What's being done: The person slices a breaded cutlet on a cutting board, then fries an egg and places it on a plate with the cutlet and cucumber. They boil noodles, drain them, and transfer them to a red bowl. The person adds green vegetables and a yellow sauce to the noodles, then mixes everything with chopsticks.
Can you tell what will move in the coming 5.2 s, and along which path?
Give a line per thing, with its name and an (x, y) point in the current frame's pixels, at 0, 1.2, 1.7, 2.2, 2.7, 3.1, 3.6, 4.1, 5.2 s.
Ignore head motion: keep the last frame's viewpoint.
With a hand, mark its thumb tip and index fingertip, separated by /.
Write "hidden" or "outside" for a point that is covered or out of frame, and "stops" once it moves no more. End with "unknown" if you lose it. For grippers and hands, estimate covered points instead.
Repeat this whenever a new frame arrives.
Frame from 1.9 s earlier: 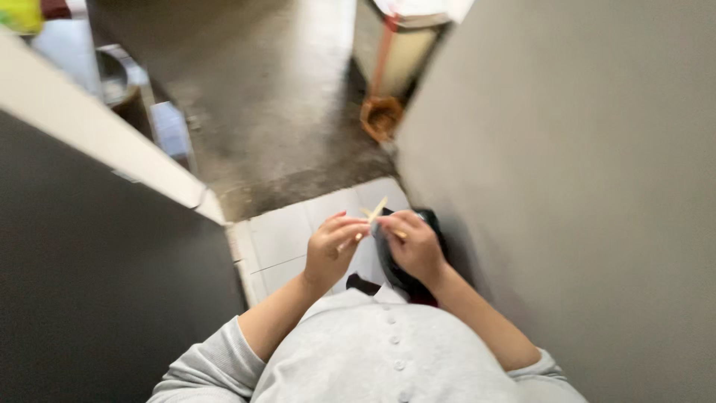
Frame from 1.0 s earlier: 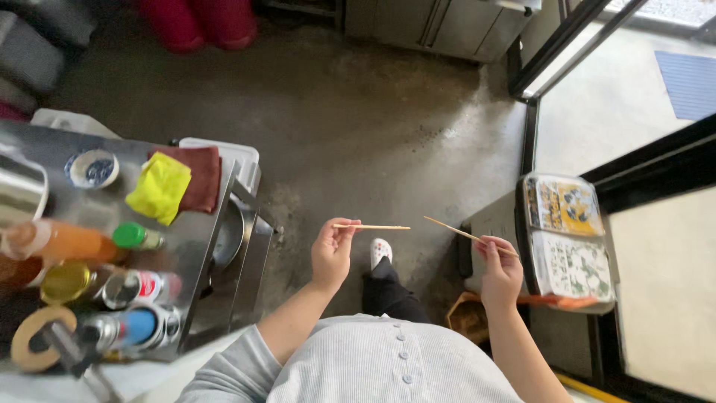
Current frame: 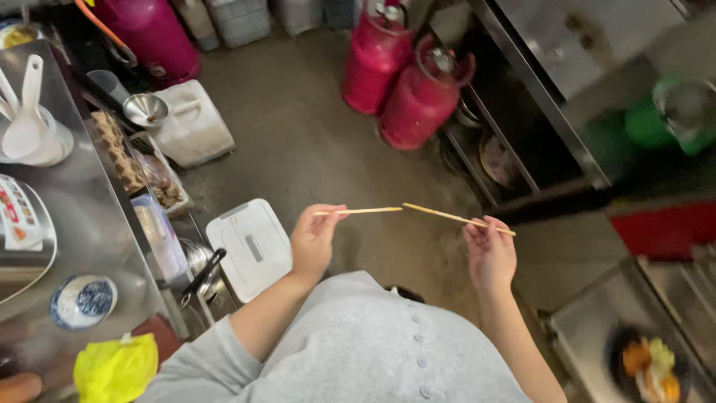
wooden chopstick: (358, 210) outside outside outside outside outside outside outside outside
wooden chopstick: (459, 219) outside outside outside outside outside outside outside outside
left hand: (333, 217)/(334, 213) outside outside outside outside outside outside outside outside
right hand: (496, 229)/(488, 223) outside outside outside outside outside outside outside outside

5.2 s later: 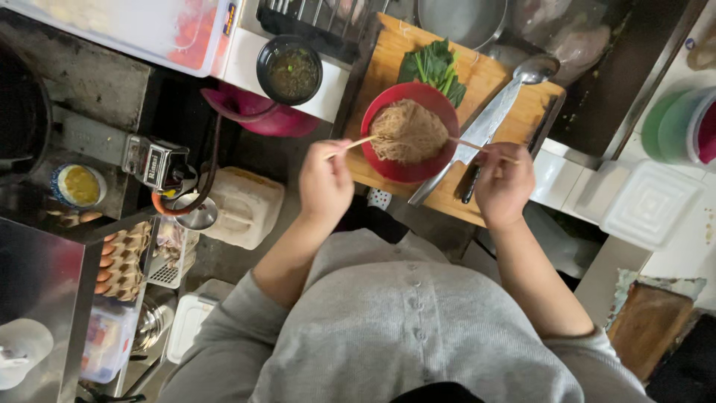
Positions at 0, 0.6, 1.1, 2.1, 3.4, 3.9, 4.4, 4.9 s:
wooden chopstick: (356, 143) (364, 139) (356, 149) (345, 147) (345, 151) (357, 141) (372, 151) (345, 154)
wooden chopstick: (479, 148) (483, 143) (466, 147) (501, 142) (502, 139) (465, 140) (453, 149) (488, 147)
cooked noodles: (408, 131) (407, 140) (403, 146) (412, 134) (410, 136) (401, 133) (403, 137) (406, 149)
left hand: (343, 148)/(338, 148) (344, 155)/(338, 153) (335, 149)/(329, 148) (330, 157)/(323, 154) (332, 157)/(325, 156) (350, 142)/(342, 143) (355, 156)/(352, 155) (323, 161)/(316, 157)
right hand: (491, 148)/(489, 150) (505, 149)/(500, 151) (488, 142)/(483, 145) (528, 144)/(523, 145) (527, 137)/(522, 140) (486, 137)/(482, 140) (482, 149)/(479, 153) (515, 149)/(507, 151)

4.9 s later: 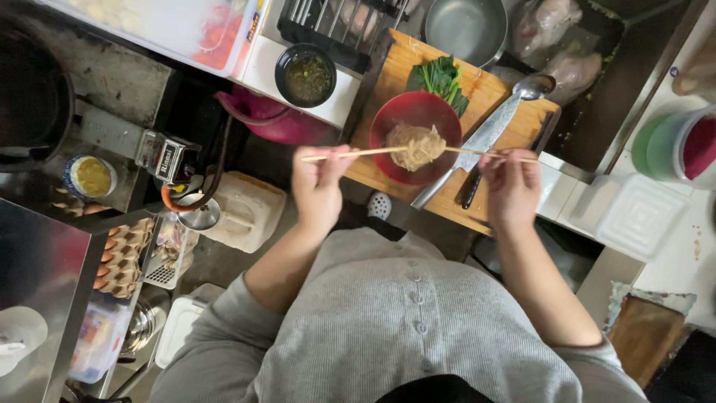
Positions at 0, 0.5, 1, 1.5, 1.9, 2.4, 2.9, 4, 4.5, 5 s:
wooden chopstick: (356, 153) (355, 145) (358, 130) (356, 123) (350, 116) (359, 133) (364, 121) (362, 124) (342, 117) (359, 119)
wooden chopstick: (489, 154) (485, 158) (485, 179) (474, 185) (472, 185) (455, 174) (477, 182) (470, 179) (475, 189) (460, 172)
left hand: (334, 158)/(328, 154) (343, 146)/(339, 145) (338, 125)/(333, 120) (346, 122)/(343, 119) (331, 116)/(323, 111) (352, 128)/(346, 126) (346, 122)/(340, 120) (346, 124)/(344, 121) (328, 113)/(322, 108) (352, 116)/(346, 113)
right hand: (514, 158)/(507, 159) (492, 164)/(492, 164) (501, 183)/(495, 183) (479, 189)/(476, 191) (497, 198)/(493, 197) (470, 181)/(467, 179) (492, 190)/(489, 191) (476, 180)/(472, 183) (502, 199)/(498, 199) (472, 178)/(469, 177)

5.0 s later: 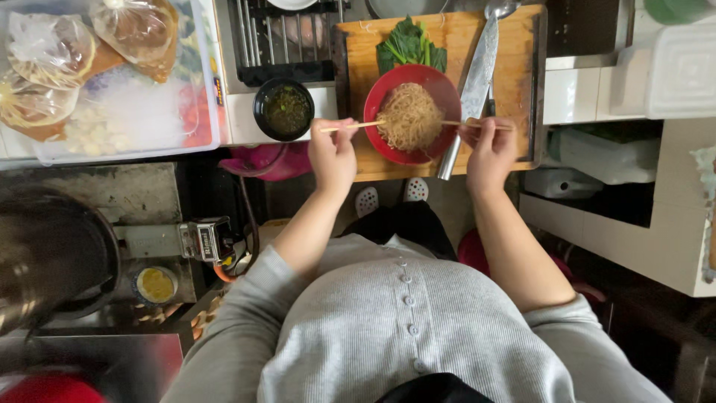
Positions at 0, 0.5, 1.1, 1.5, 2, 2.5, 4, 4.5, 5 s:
wooden chopstick: (352, 125) (346, 130) (383, 127) (356, 129) (372, 128) (352, 129) (355, 131) (372, 126) (350, 132)
wooden chopstick: (474, 124) (513, 124) (446, 130) (466, 129) (472, 127) (496, 126) (468, 134) (466, 132) (475, 133)
cooked noodles: (409, 116) (424, 122) (410, 114) (403, 121) (411, 118) (421, 120) (406, 126) stops
left hand: (345, 126)/(339, 126) (324, 132)/(316, 127) (364, 129)/(358, 125) (344, 123)/(338, 124) (361, 134)/(357, 131) (336, 131)/(329, 128) (344, 128)/(338, 128) (352, 138)/(347, 136) (338, 132)/(333, 131)
right hand: (490, 124)/(485, 125) (544, 119)/(532, 121) (469, 136)/(469, 135) (488, 125)/(483, 125) (486, 127)/(484, 130) (517, 126)/(512, 128) (488, 129)/(485, 130) (488, 136)/(488, 137) (501, 130)/(497, 134)

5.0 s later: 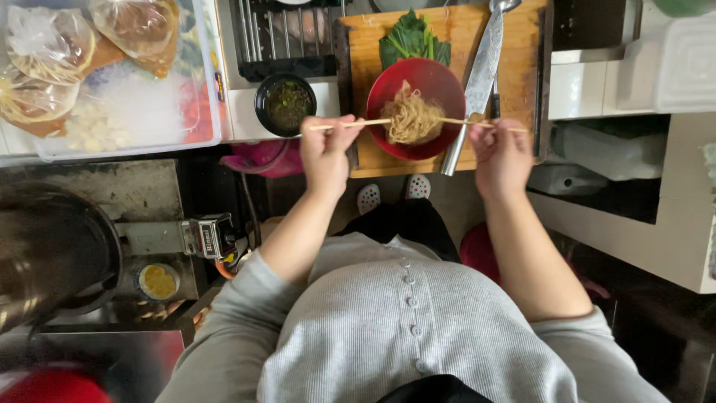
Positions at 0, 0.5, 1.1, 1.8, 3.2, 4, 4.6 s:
wooden chopstick: (351, 124) (373, 124) (532, 97) (514, 104) stops
wooden chopstick: (479, 124) (472, 127) (540, 76) (536, 62) stops
bunch of leafy greens: (414, 40) (414, 40) (414, 40) (429, 17) (429, 67) (431, 82) (426, 90)
left hand: (339, 124)/(334, 123) (365, 144)/(362, 144) (414, 92)/(392, 69) (431, 41)/(394, 17) (417, 86)/(405, 65) (425, 110)/(419, 106) (415, 112)/(416, 93)
right hand: (506, 121)/(501, 124) (493, 147)/(487, 143) (525, 121)/(514, 99) (426, 63)/(437, 33) (438, 101)/(433, 65) (443, 75)/(444, 65) (433, 69)/(434, 51)

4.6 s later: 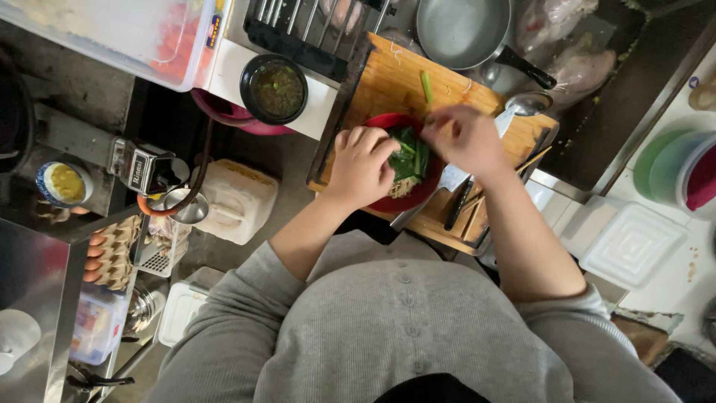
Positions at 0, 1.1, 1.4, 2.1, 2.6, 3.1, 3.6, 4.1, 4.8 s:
red bowl: (398, 163) (392, 162) (392, 161) (314, 182) (147, 261) (93, 262) (113, 284) (113, 295) (114, 293)
cooked noodles: (403, 185) (403, 185) (403, 185) (290, 209) (132, 284) (81, 280) (100, 299) (99, 311) (103, 312)
bunch of leafy greens: (408, 154) (403, 151) (403, 151) (315, 167) (130, 250) (73, 256) (95, 278) (93, 289) (97, 289)
green vegetable stalk: (426, 86) (459, 134) (412, 157) (315, 156) (116, 241) (51, 251) (72, 274) (73, 286) (76, 287)
small blue-and-white bowl of yellow sauce: (65, 184) (65, 184) (65, 184) (65, 184) (65, 184) (65, 184) (73, 169) (53, 186) (27, 246)
small metal spoon: hidden hidden hidden hidden hidden (123, 153) (128, 150) (98, 159) (46, 221)
left hand: (390, 167)/(399, 152) (368, 166)/(363, 146) (346, 162)/(340, 149) (249, 186)/(287, 171) (120, 298)/(143, 270) (88, 309)/(102, 279) (102, 330)/(116, 299) (104, 341)/(117, 309) (113, 334)/(121, 306)
right hand: (426, 136)/(436, 119) (458, 147)/(462, 132) (419, 161)/(427, 142) (344, 168)/(337, 156) (144, 198)/(138, 181) (120, 160)/(123, 148) (118, 161)/(120, 147) (95, 171)/(97, 165) (50, 232)/(49, 222)

